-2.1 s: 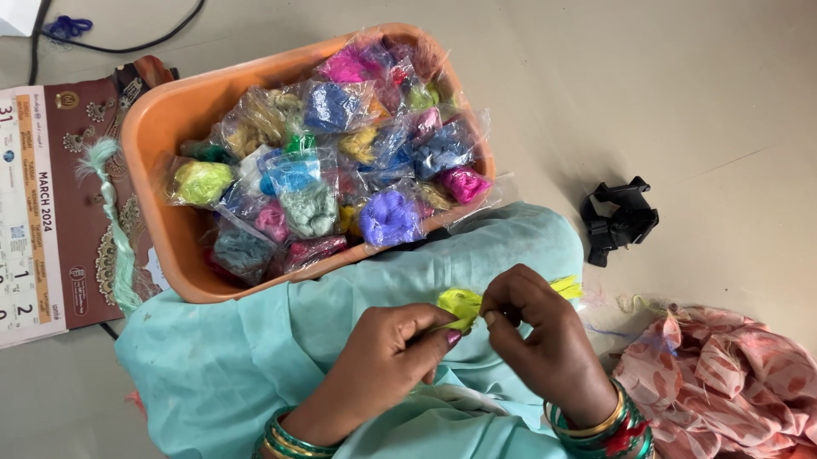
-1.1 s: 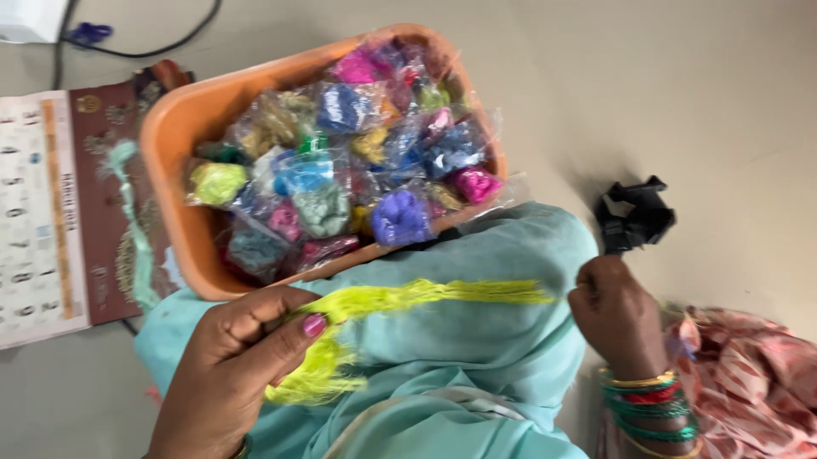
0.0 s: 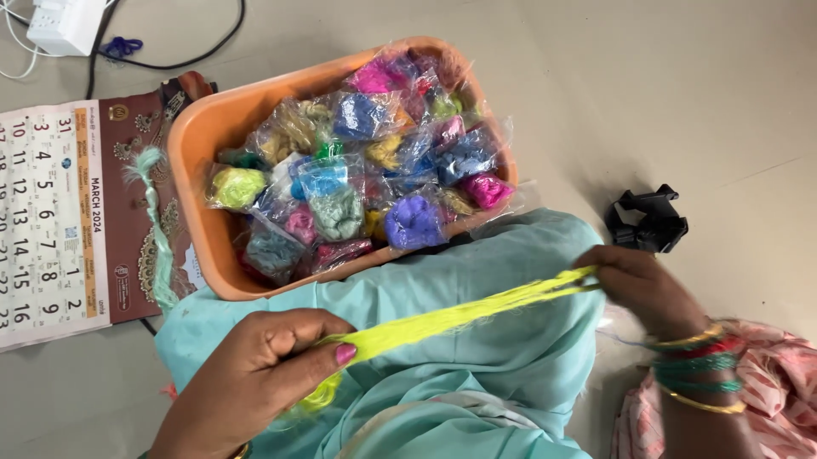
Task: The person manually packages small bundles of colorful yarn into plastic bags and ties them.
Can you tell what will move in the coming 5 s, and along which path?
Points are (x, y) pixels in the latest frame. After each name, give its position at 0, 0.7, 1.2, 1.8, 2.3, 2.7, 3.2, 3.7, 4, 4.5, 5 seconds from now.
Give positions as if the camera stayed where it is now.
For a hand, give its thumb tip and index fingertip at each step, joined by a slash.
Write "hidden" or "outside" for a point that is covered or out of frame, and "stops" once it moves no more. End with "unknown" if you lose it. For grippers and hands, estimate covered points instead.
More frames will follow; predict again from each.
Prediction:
neon yellow yarn skein: (428, 324) (457, 318) (482, 333) (442, 320) (499, 323) (403, 332) (378, 346) (438, 311) (462, 331) (423, 291) (431, 326)
left hand: (348, 353)/(356, 357) (410, 340)/(410, 340) (424, 329)/(402, 227) (226, 352)/(201, 298) (261, 342)/(240, 312) (297, 374)/(291, 369) (184, 383)/(192, 381) (276, 324)/(269, 308) (281, 330)/(280, 305) (262, 338)/(242, 312) (281, 339)/(278, 318)
right hand: (595, 280)/(576, 271) (561, 309)/(522, 296) (575, 299)/(562, 235) (646, 299)/(629, 297) (733, 277)/(721, 283) (521, 279)/(500, 239) (524, 323)/(486, 307) (653, 239)/(629, 213) (351, 367)/(315, 329) (636, 243)/(606, 233) (486, 293)/(454, 265)

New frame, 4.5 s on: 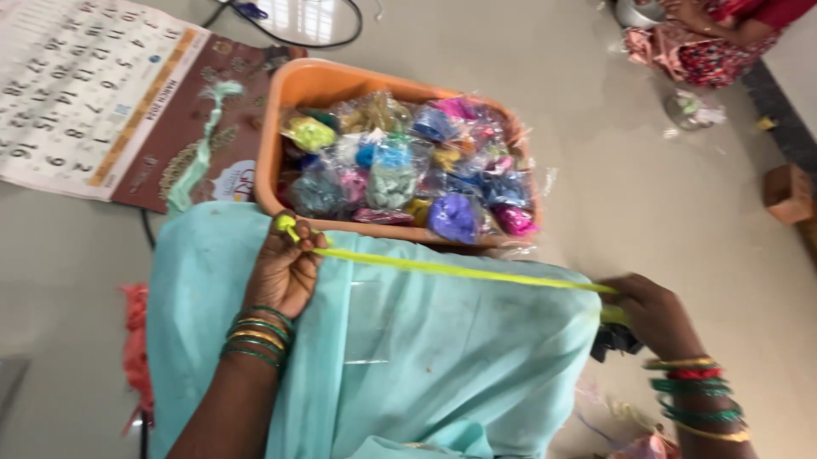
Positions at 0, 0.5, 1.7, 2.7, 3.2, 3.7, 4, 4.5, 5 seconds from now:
neon yellow yarn skein: (447, 270) (448, 295) (418, 277) (448, 284) (401, 242) (444, 282) (410, 274) (438, 268) (427, 284)
left hand: (303, 244)/(296, 218) (321, 251)/(324, 235) (339, 247)/(334, 239) (320, 244)/(316, 236) (313, 242)/(309, 231) (313, 237)/(312, 226) (325, 243)/(322, 233) (328, 244)/(322, 236) (283, 236)/(284, 226)
right hand: (622, 301)/(599, 288) (509, 277)/(496, 238) (432, 269)/(425, 235) (549, 279)/(538, 244) (442, 247)/(436, 232) (621, 309)/(612, 305) (423, 271)/(416, 237) (538, 278)/(521, 266) (524, 280)/(514, 260)

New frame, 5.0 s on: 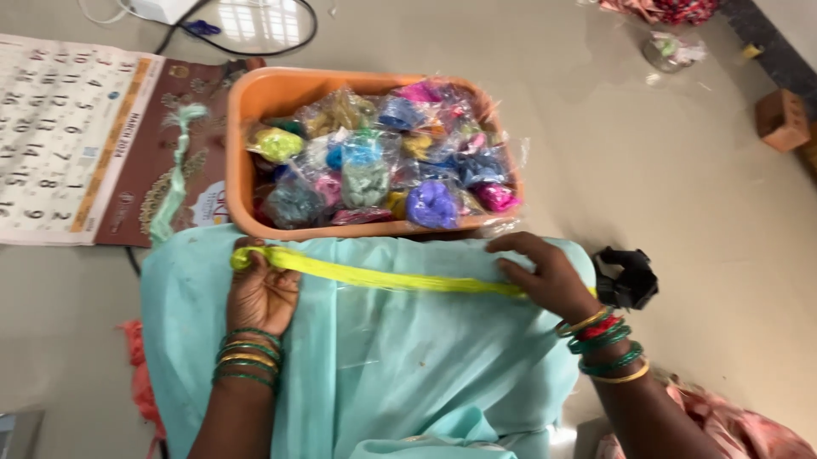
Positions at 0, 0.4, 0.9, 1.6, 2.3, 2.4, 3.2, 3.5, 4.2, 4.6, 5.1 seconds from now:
neon yellow yarn skein: (408, 282) (356, 277) (392, 291) (413, 285) (388, 288) (392, 295) (405, 286) (391, 283) (394, 275) (414, 257) (526, 221)
left hand: (256, 254)/(257, 244) (254, 259)/(256, 249) (234, 255)/(237, 245) (234, 241)/(237, 235) (221, 252)/(228, 242) (218, 250)/(226, 240) (243, 240)/(245, 231) (237, 240)/(239, 230) (229, 244)/(236, 239) (381, 218)/(384, 204) (454, 111)/(446, 108)
right hand: (502, 265)/(490, 247) (376, 270)/(352, 245) (527, 301)/(510, 273) (616, 310)/(608, 311) (501, 290)/(476, 270) (537, 302)/(510, 277) (639, 276)/(627, 267) (445, 300)/(419, 273) (561, 280)/(567, 246) (423, 265)/(409, 248) (668, 313)/(649, 305)

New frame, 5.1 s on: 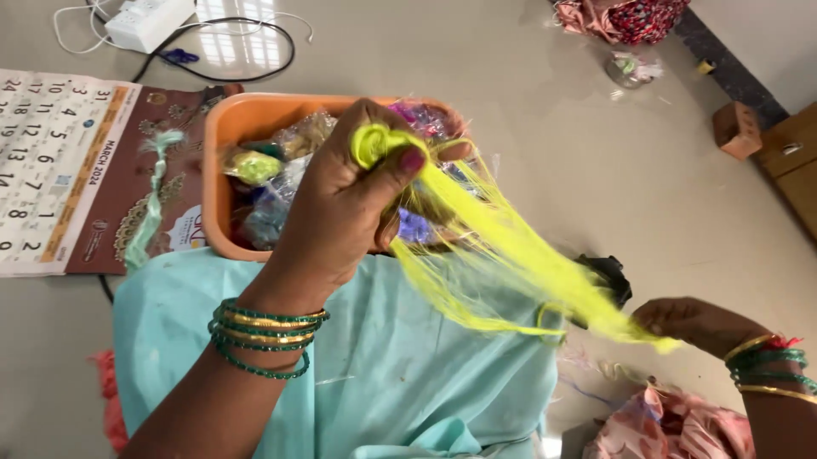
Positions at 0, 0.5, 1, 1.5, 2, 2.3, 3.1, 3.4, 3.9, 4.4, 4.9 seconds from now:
neon yellow yarn skein: (504, 242) (498, 248) (461, 281) (454, 282) (454, 276) (459, 300) (432, 299) (414, 301) (413, 283) (408, 308) (385, 267)
left hand: (415, 149)/(408, 145) (505, 156)/(497, 138) (349, 186)/(347, 180) (439, 229)/(436, 217) (336, 235)/(330, 224) (382, 263)/(362, 240) (303, 304)/(301, 295) (328, 304)/(328, 293) (273, 294)/(272, 284) (288, 303)/(286, 290) (261, 291)/(260, 283)
right hand: (651, 328)/(632, 320) (499, 290)/(456, 231) (663, 324)/(645, 316) (457, 313)/(413, 283) (626, 302)/(612, 297) (541, 278)/(518, 237) (630, 298)/(613, 285) (438, 288)/(419, 243) (577, 272)/(555, 267) (504, 264)/(489, 223) (489, 260)/(472, 258)

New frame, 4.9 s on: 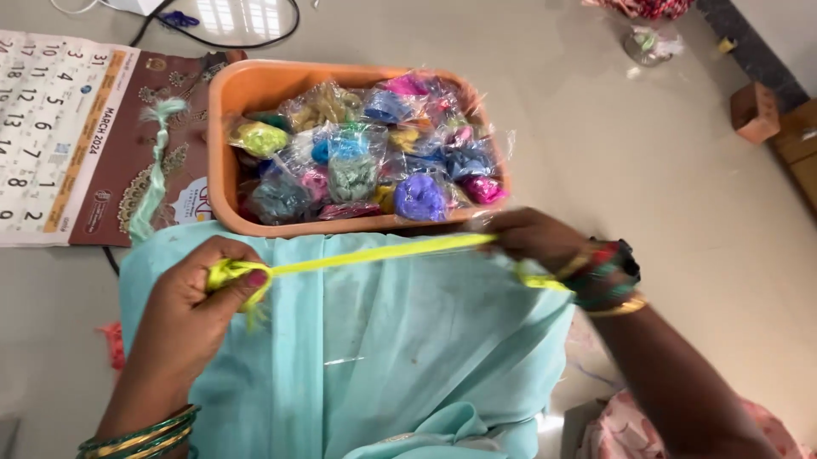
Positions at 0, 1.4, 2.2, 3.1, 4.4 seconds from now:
neon yellow yarn skein: (389, 251) (417, 291) (454, 290) (406, 288) (328, 285)
left hand: (262, 275)/(261, 267) (276, 293)/(273, 290) (274, 287)/(272, 276) (283, 280)/(282, 272) (214, 258)/(198, 177)
right hand: (494, 245)/(476, 243) (584, 283)/(568, 291) (361, 322)/(352, 284) (420, 312)/(413, 244) (534, 280)/(530, 278)

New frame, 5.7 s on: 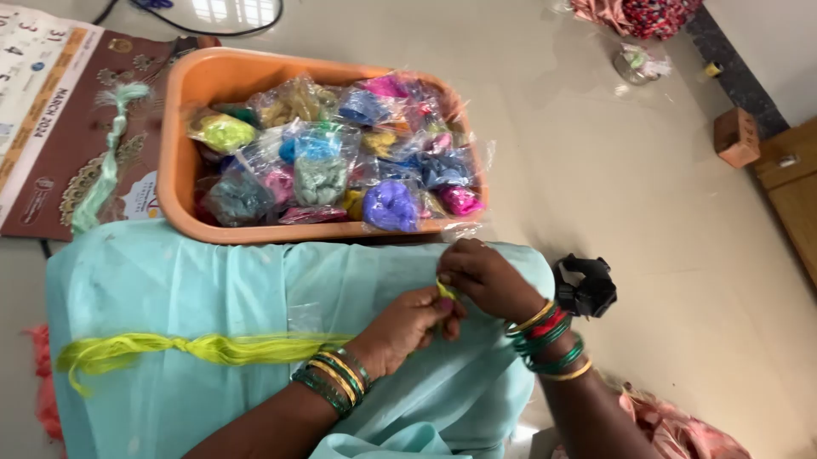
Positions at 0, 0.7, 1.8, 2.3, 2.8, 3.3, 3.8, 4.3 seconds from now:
left hand: (452, 305)/(463, 317) (437, 308)/(444, 321) (444, 307)/(432, 262) (440, 309)/(441, 307) (448, 301)/(452, 308) (446, 299)/(447, 295) (422, 296)/(421, 296) (428, 322)/(425, 313)
right hand: (452, 282)/(446, 274) (449, 333)/(445, 315) (459, 319)/(455, 290) (466, 313)/(473, 303) (463, 317)/(459, 299) (466, 308)/(467, 302) (528, 311)/(529, 309) (491, 322)/(477, 304)

